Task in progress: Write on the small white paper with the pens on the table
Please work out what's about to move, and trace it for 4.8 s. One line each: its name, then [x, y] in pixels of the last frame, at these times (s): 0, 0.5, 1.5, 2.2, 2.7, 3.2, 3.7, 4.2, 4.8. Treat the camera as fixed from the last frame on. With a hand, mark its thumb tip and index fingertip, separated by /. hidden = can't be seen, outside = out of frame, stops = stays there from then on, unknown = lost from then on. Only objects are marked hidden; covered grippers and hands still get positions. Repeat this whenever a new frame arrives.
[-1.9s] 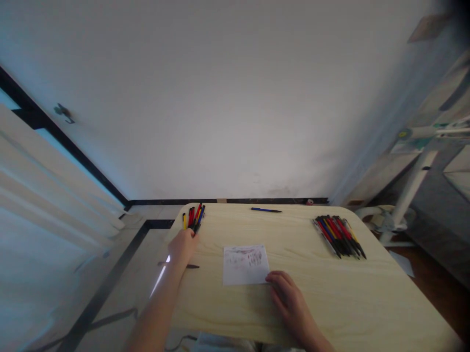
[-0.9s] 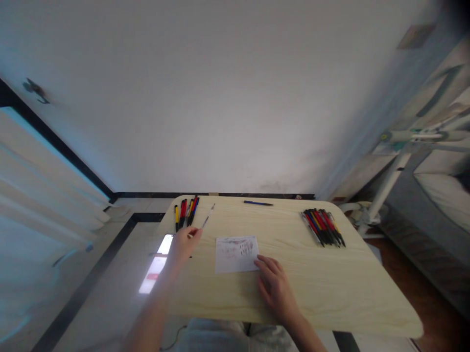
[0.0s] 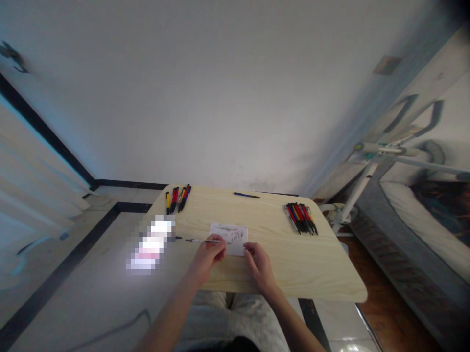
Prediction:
white ballpoint pen: [205, 241] [220, 243] [220, 247] [215, 245] [217, 243] [217, 245] [217, 243] stops
left hand: [227, 242]/[224, 245] [220, 236]/[225, 253] [221, 242]/[225, 258] [215, 239]/[218, 257] [220, 241]/[225, 257] [220, 241]/[222, 259] [220, 240]/[216, 258] [218, 240]/[215, 256] [216, 239]/[214, 258]
right hand: [248, 254]/[244, 248] [238, 248]/[240, 264] [243, 243]/[241, 262] [235, 250]/[230, 263] [236, 251]/[236, 265] [235, 253]/[237, 267] [232, 253]/[233, 266] [229, 257]/[229, 264] [234, 253]/[230, 262]

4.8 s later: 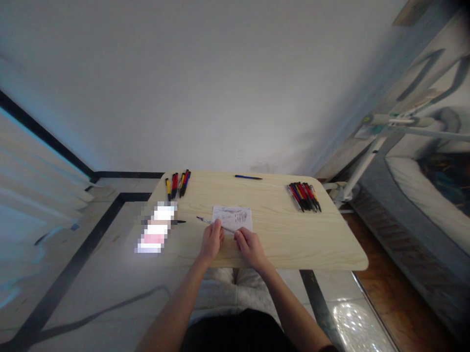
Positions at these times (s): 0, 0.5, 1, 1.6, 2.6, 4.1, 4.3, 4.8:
white ballpoint pen: [217, 225] [217, 227] [217, 227] [217, 226] [216, 227] [218, 224] [221, 220] [232, 198]
left hand: [219, 221]/[218, 239] [220, 222]/[219, 240] [220, 223]/[220, 241] [220, 222]/[221, 241] [219, 223]/[222, 242] [220, 221]/[224, 238] [223, 216]/[226, 232] [234, 193]/[237, 209]
right hand: [237, 234]/[235, 242] [238, 235]/[235, 240] [240, 232]/[237, 242] [240, 233]/[236, 240] [237, 236]/[236, 236] [238, 233]/[234, 239] [239, 231]/[235, 237] [246, 207]/[244, 213]

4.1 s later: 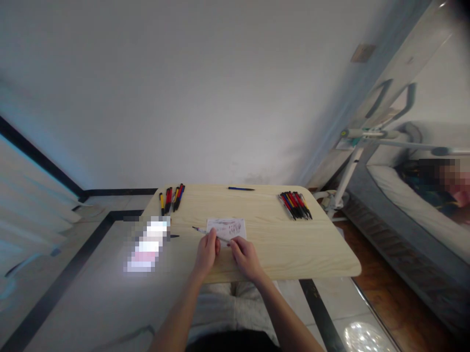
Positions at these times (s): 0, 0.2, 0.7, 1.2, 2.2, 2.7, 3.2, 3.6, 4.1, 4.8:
white ballpoint pen: [212, 235] [215, 231] [226, 208] [226, 196] [224, 200] [224, 201] [224, 202] [225, 201] [225, 202] [220, 198]
left hand: [214, 232]/[218, 250] [217, 226]/[220, 243] [227, 203]/[231, 219] [228, 192]/[231, 205] unknown
right hand: [232, 243]/[229, 249] [233, 241]/[229, 247] [239, 217]/[237, 223] [243, 195]/[239, 202] [189, 225]/[191, 221] [170, 240]/[166, 234] [173, 239]/[168, 235] [173, 237]/[168, 234] [171, 238]/[168, 234] [245, 194]/[245, 195]

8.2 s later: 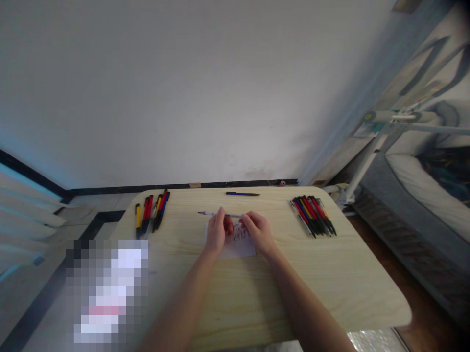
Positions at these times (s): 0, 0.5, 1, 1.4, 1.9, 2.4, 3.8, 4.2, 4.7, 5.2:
white ballpoint pen: [222, 214] [220, 214] [221, 213] [225, 213] [228, 214] [227, 213] [218, 213] [213, 211] [210, 212] [209, 213]
white pen tip section: hidden hidden hidden [244, 211] [245, 211] [245, 212] [249, 211] [252, 211] [251, 215] [242, 236]
left hand: [223, 210]/[231, 228] [221, 209]/[230, 227] [222, 209]/[231, 225] [225, 209]/[234, 214] [226, 210]/[236, 212] [224, 209]/[236, 210] [218, 207]/[227, 211] [214, 206]/[222, 210] [211, 206]/[219, 209] [211, 207]/[218, 210]
right hand: [244, 216]/[241, 225] [243, 217]/[240, 215] [246, 216]/[244, 212] [248, 216]/[246, 211] [248, 216]/[247, 210] [249, 215]/[247, 210] [256, 211]/[254, 208] [259, 209]/[257, 207] [250, 215]/[249, 211] [251, 245]/[242, 238]

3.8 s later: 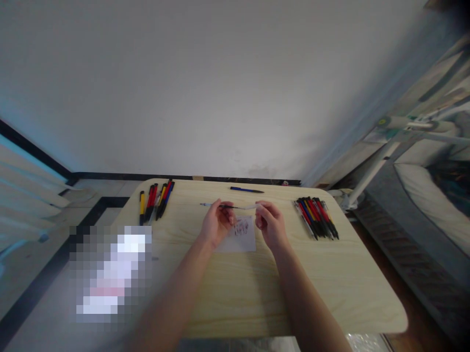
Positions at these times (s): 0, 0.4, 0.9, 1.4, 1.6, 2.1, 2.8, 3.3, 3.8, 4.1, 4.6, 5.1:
white ballpoint pen: [222, 206] [218, 204] [214, 205] [213, 206] [213, 206] [213, 206] [213, 206] [215, 206] [203, 208] stops
white pen tip section: [253, 207] [257, 207] [255, 212] [244, 231] [241, 231] [232, 232] stops
left hand: [222, 201]/[231, 205] [218, 200]/[227, 204] [215, 199]/[224, 203] [215, 200]/[222, 204] [214, 200]/[222, 204] [214, 200]/[221, 205] [215, 200]/[222, 204] [215, 200]/[222, 204] [206, 202]/[213, 206] stops
right hand: [261, 207]/[258, 205] [264, 206]/[262, 204] [254, 212]/[253, 207] [253, 240]/[244, 233] [237, 252]/[235, 246] [230, 257]/[231, 257] [234, 260]/[236, 259] [238, 261]/[239, 261] [243, 263]/[243, 264] [244, 262]/[243, 264] [239, 265]/[236, 258] [241, 256]/[239, 257]

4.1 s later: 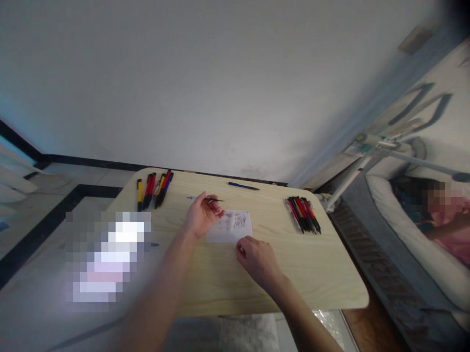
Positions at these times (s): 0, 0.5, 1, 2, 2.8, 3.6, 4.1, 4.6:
white pen tip section: [232, 223] [232, 223] [232, 223] [241, 223] [250, 215] hidden hidden hidden
right hand: [243, 250]/[241, 251] [238, 252]/[235, 246] [240, 244]/[237, 245] [244, 226]/[245, 225] [250, 216]/[252, 216] [272, 201]/[266, 198] [260, 212]/[255, 205] [255, 215]/[253, 213]

